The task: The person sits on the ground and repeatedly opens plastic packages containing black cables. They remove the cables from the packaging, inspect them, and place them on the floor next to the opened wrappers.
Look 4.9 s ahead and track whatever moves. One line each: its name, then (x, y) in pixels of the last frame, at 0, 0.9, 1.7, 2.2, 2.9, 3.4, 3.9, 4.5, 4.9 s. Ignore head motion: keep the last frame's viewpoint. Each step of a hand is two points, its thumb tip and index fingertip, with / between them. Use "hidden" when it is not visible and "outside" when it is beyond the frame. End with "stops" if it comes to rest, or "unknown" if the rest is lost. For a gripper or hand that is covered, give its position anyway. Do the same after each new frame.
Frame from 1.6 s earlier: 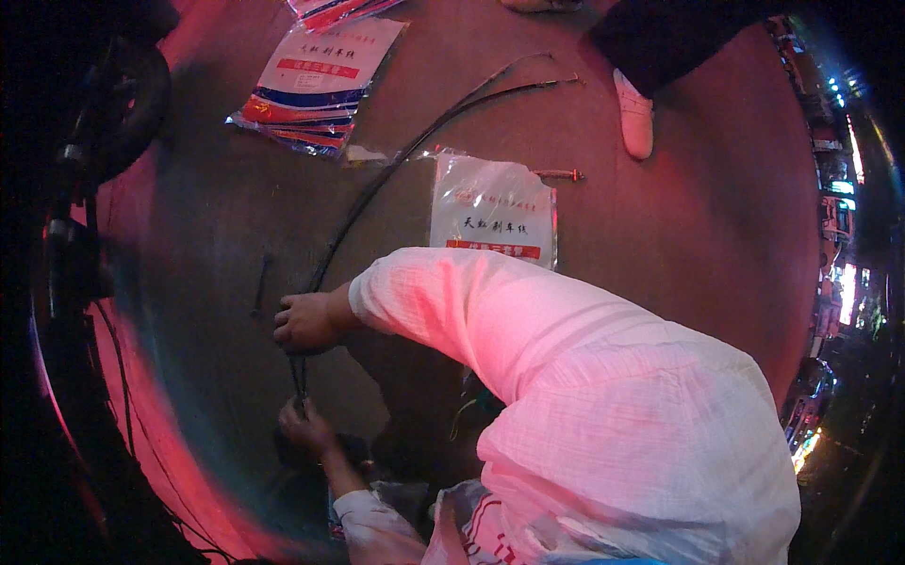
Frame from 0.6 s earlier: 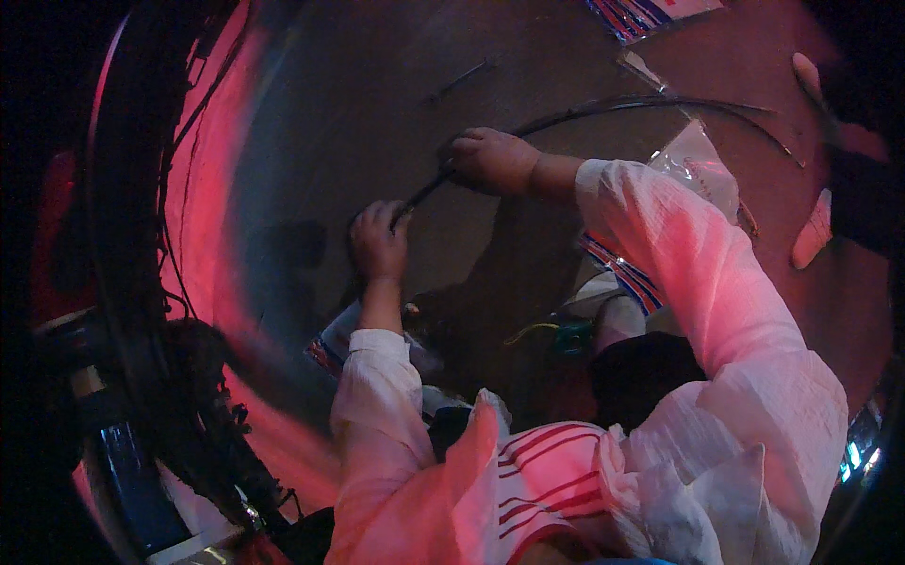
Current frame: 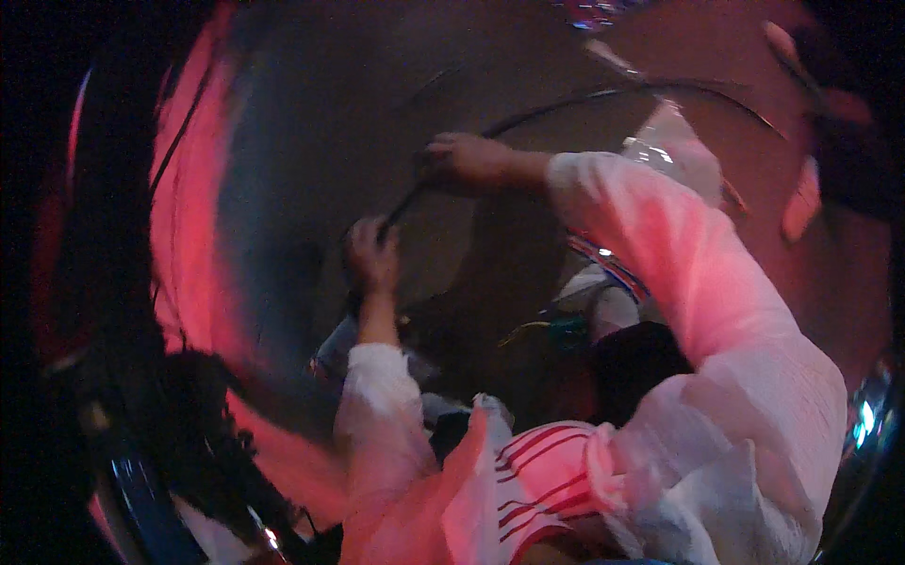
shiny black brake cable with spring end: (544, 110) (543, 106) (578, 95) (590, 96) (579, 93) stops
worn dull black brake cable: (543, 107) (539, 101) (575, 89) (588, 90) (578, 87) stops
left hand: (393, 230)/(379, 220) (399, 197)/(395, 186) (392, 200)/(387, 192) (390, 201)/(388, 193) stops
right hand: (442, 181)/(424, 174) (436, 171)/(426, 164) (695, 92)/(700, 84) (719, 91)/(718, 83) (718, 102)/(721, 75) (713, 92)/(721, 83) (709, 93)/(722, 82) (714, 91)/(723, 84) (716, 91)/(724, 83)

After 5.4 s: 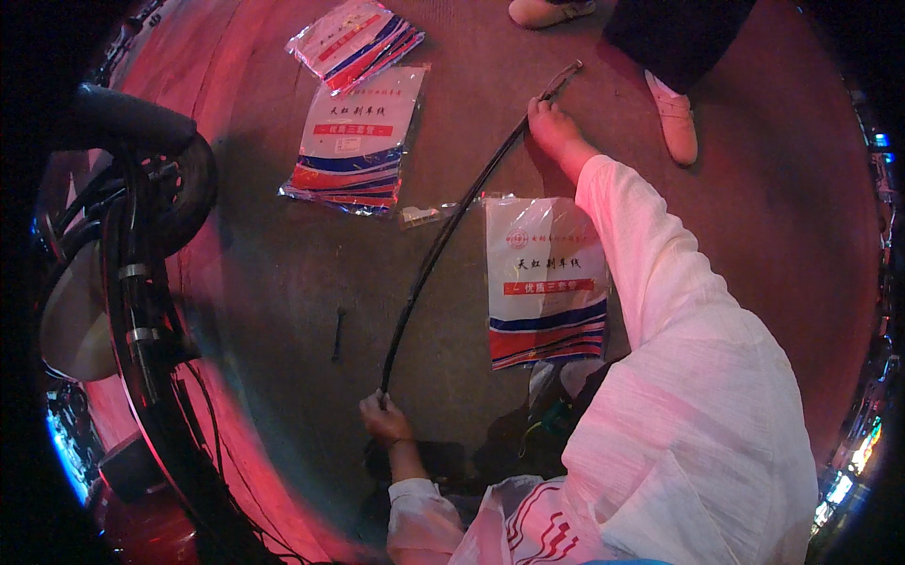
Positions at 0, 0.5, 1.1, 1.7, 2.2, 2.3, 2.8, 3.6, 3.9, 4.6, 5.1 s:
right hand: (536, 119)/(537, 100) (537, 116)/(536, 101) (538, 117)/(537, 101) (536, 117)/(537, 101) (536, 117)/(536, 101) (536, 118)/(536, 102) (538, 117)/(535, 99) (548, 436)/(534, 435) (543, 425)/(534, 419) stops

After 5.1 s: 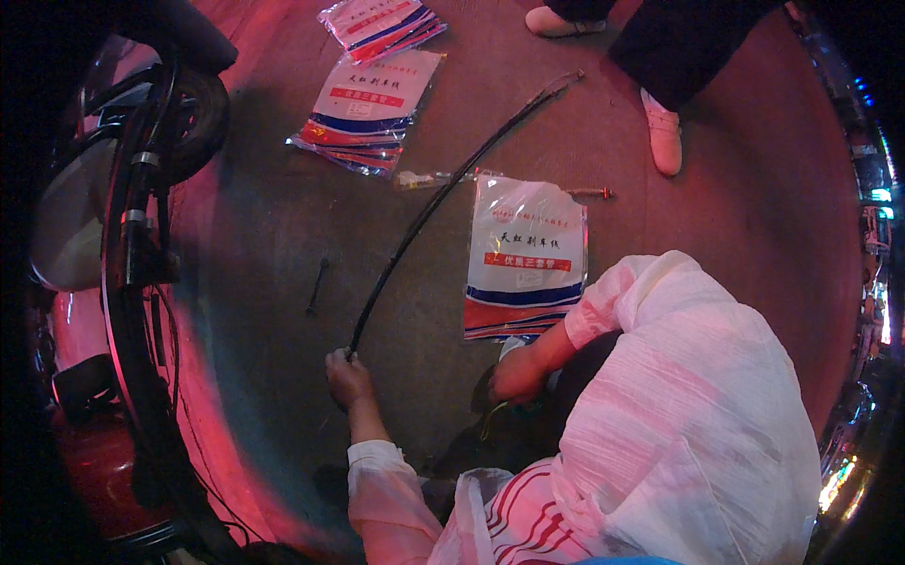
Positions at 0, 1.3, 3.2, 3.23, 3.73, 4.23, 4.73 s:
shiny black brake cable with spring end: (427, 215) (428, 214) (392, 277) (392, 278) (421, 321) (312, 331) (465, 331)
worn dull black brake cable: (423, 212) (422, 213) (395, 291) stops
left hand: (352, 355)/(346, 353) (350, 354)/(345, 352) (366, 367)/(359, 367) (365, 369)/(358, 369) (390, 421)/(387, 416) (324, 502)/(335, 493) (426, 423)/(420, 409)
right hand: (515, 406)/(503, 400) (518, 408)/(506, 401) (532, 382)/(518, 381) (531, 380)/(517, 379) (452, 318)/(415, 314) (435, 253)/(414, 246) (480, 416)/(473, 411)

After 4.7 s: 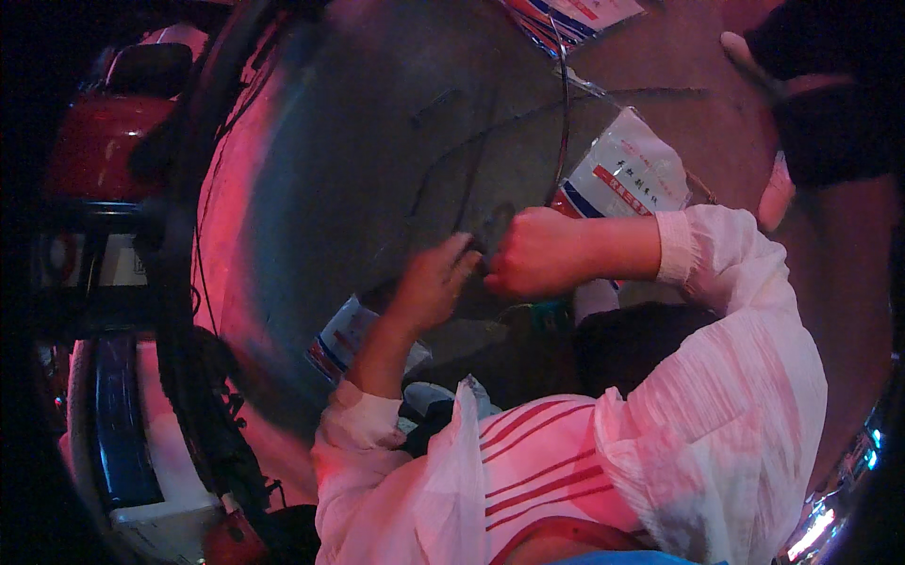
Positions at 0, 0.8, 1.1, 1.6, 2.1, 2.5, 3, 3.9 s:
shiny black brake cable with spring end: (554, 191) (434, 287) (429, 254) (408, 239) (387, 204) (337, 196) (350, 178) (370, 189)
left hand: (465, 252)/(465, 240) (412, 296)/(413, 299) (394, 244)/(433, 287) (368, 229)/(416, 268) (351, 202)/(397, 226) (308, 210)/(346, 231) (324, 202)/(374, 217) (357, 206)/(418, 215)
right hand: (518, 276)/(514, 268) (530, 123)/(521, 107) (451, 152)/(460, 166) (464, 143)/(471, 170) (480, 200)/(482, 212) (548, 181)/(547, 170) (473, 141)/(466, 164) (467, 132)/(457, 154)

